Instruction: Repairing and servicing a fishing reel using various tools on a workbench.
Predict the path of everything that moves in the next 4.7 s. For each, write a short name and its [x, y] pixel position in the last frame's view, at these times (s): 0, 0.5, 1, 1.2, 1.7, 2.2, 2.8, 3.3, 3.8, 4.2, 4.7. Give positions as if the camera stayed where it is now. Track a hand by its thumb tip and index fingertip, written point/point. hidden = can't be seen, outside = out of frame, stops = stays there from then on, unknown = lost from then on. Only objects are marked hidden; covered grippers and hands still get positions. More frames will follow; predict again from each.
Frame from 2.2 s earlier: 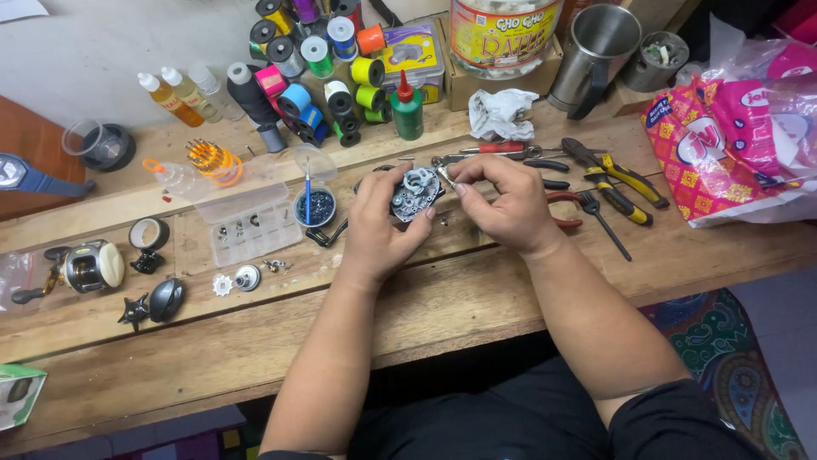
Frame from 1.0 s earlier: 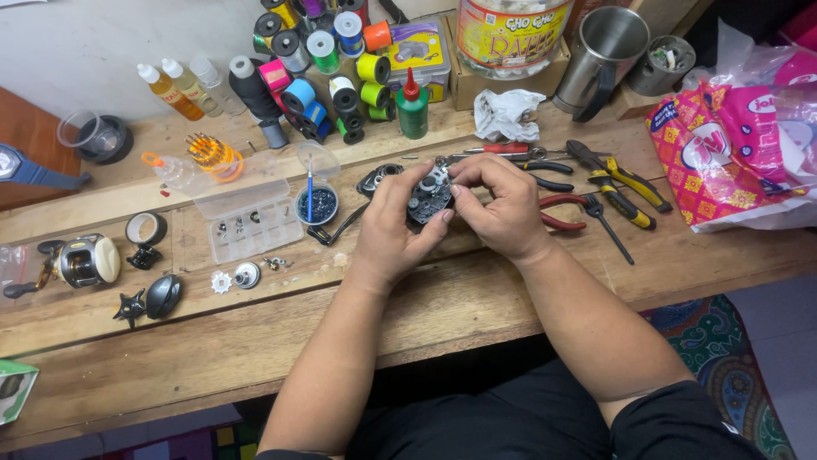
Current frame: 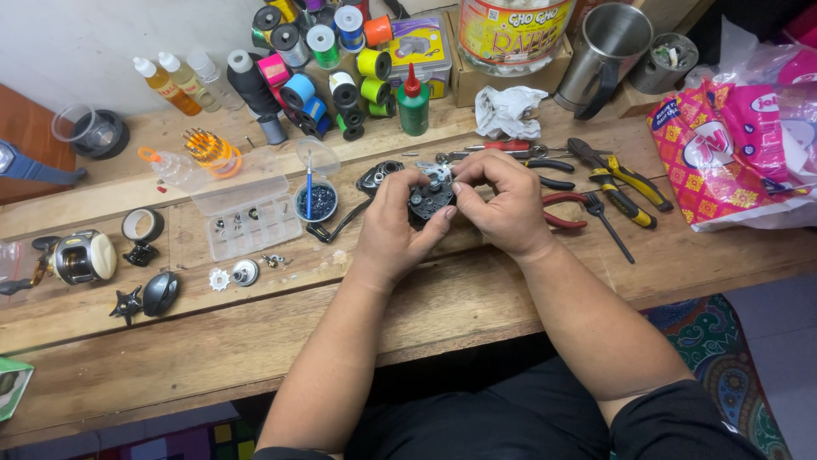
left hand: [451, 211]/[424, 181] [454, 210]/[433, 180] [455, 208]/[433, 177] [453, 209]/[433, 176] [453, 206]/[435, 177] [453, 208]/[435, 177] [453, 210]/[436, 173] [432, 199]/[418, 187] [430, 193]/[421, 192] [427, 191]/[419, 191] [435, 204]/[418, 195]

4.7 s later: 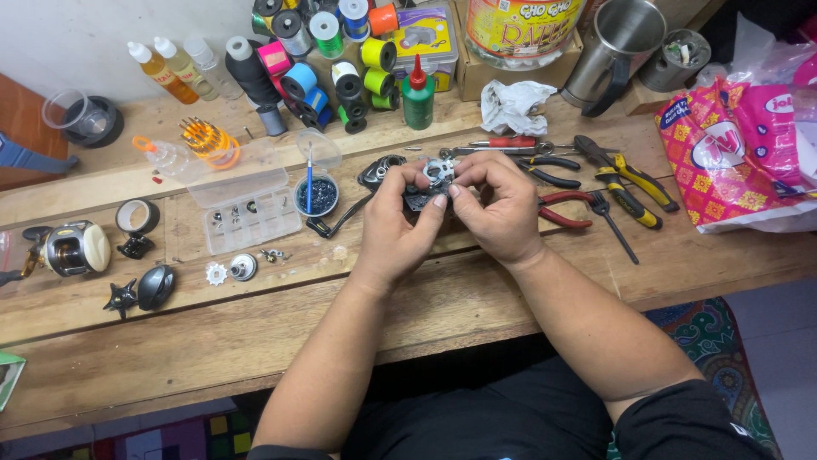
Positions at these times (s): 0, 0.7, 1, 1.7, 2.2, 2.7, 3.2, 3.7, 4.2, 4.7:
black fishing reel body with exposed silver mechanism: [431, 187] [438, 188] [437, 191] [430, 196] [433, 198] [433, 202] stops
left hand: [443, 200]/[425, 190] [448, 208]/[436, 193] [450, 211]/[438, 192] [453, 214]/[425, 162] [424, 199]/[432, 165] [436, 202]/[440, 176] [442, 206]/[438, 181] [441, 205]/[435, 182] [445, 207]/[437, 180] [446, 212]/[441, 186]
right hand: [452, 186]/[457, 188] [455, 189]/[458, 190] [453, 192]/[458, 192] [455, 191]/[459, 191] [455, 195]/[457, 195] [451, 201]/[456, 202] [454, 202]/[459, 205] [454, 207]/[460, 207] [457, 211]/[463, 211] [465, 216]/[467, 211]

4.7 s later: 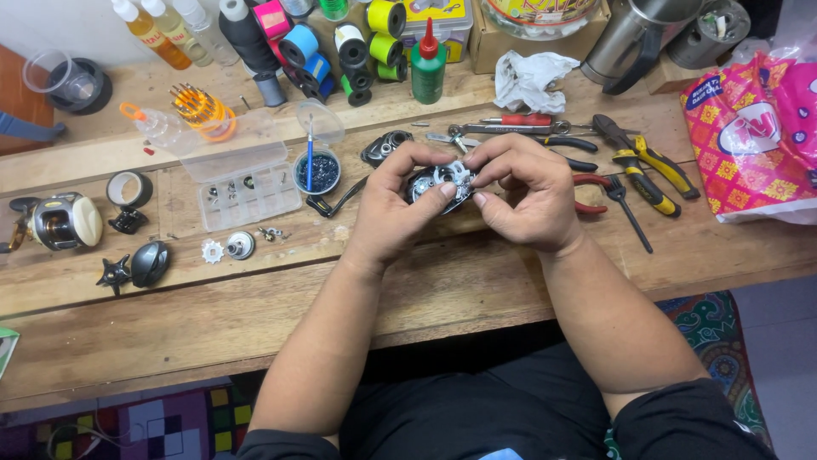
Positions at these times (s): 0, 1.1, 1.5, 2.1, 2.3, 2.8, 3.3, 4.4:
right hand: [473, 194]/[475, 189] [461, 201]/[455, 192] [464, 200]/[459, 197] [465, 193]/[456, 192] stops

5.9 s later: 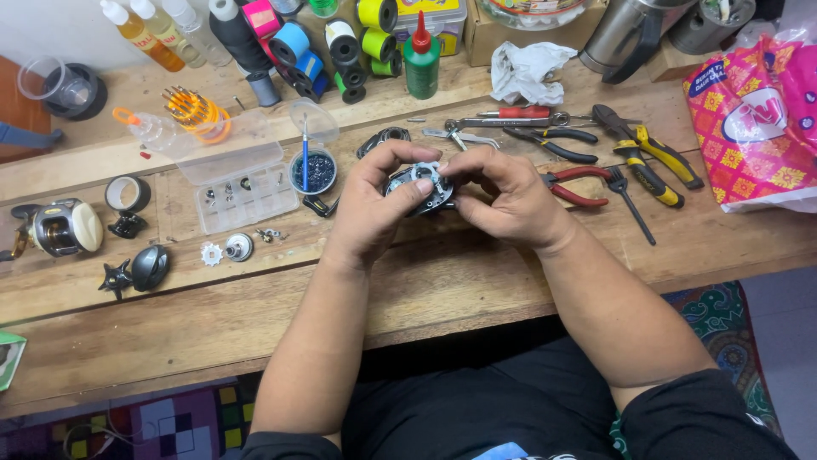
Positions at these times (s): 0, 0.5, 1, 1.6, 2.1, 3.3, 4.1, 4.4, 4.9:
right hand: [450, 199]/[440, 174] [447, 199]/[442, 178] [449, 200]/[448, 180] [454, 192]/[452, 171] [450, 186]/[441, 155] [442, 193]/[438, 151] [446, 192]/[443, 157] [449, 192]/[446, 157] [447, 188]/[446, 152]

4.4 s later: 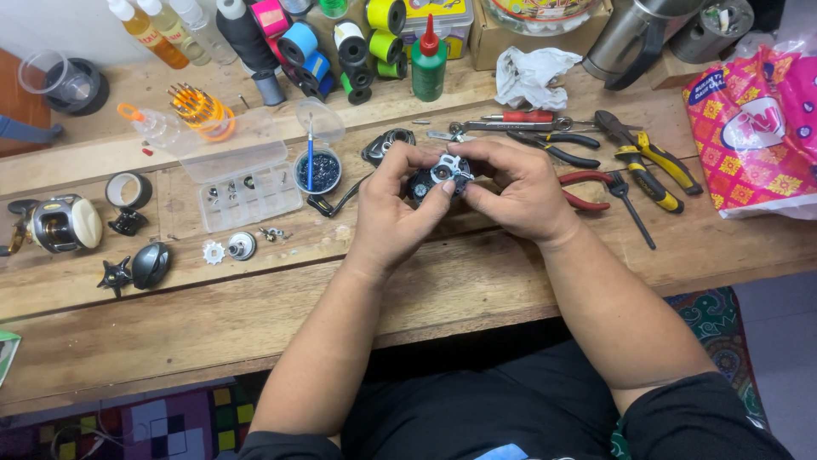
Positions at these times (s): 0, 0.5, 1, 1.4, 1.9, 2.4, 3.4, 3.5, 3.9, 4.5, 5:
left hand: [450, 184]/[436, 165] [448, 188]/[438, 165] [457, 195]/[430, 153] [455, 191]/[428, 152] [452, 191]/[423, 152] [434, 188]/[434, 154] [442, 185]/[431, 148] stops
right hand: [451, 190]/[448, 155] [449, 186]/[449, 150] [450, 186]/[455, 140] [452, 176]/[458, 157] [450, 170]/[450, 163] [471, 155]/[469, 147] [472, 157]/[469, 141] [471, 155]/[462, 139] [460, 162]/[460, 156] [461, 173]/[458, 163] [460, 170]/[455, 163]

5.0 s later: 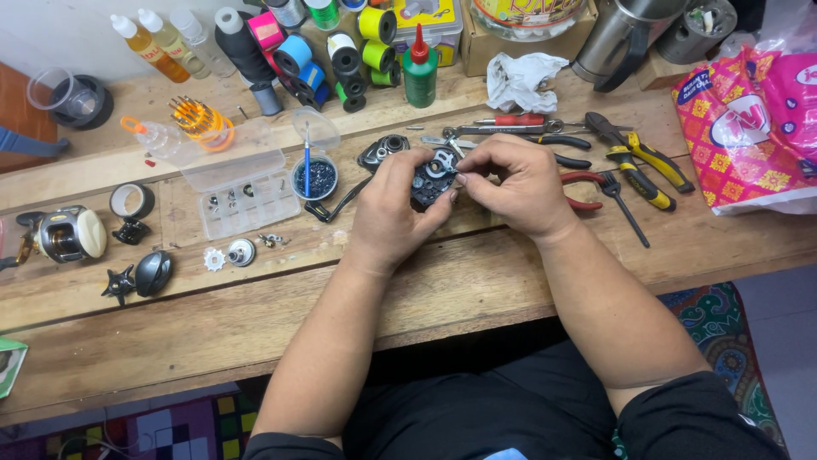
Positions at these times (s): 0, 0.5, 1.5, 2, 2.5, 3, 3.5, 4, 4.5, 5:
left hand: [451, 191]/[431, 157] [449, 192]/[429, 157] [452, 200]/[433, 160] [458, 206]/[436, 159] [466, 201]/[437, 156] [465, 196]/[438, 152] [456, 194]/[436, 153] [460, 193]/[429, 158] [442, 189]/[426, 162] [442, 187]/[422, 165]
right hand: [465, 177]/[460, 170] [461, 174]/[460, 172] [460, 183]/[463, 179] [453, 194]/[461, 185] [459, 182]/[467, 173] [461, 180]/[469, 174] [461, 180]/[469, 175] [455, 176]/[465, 176] [453, 178]/[463, 180] [459, 185]/[459, 180]

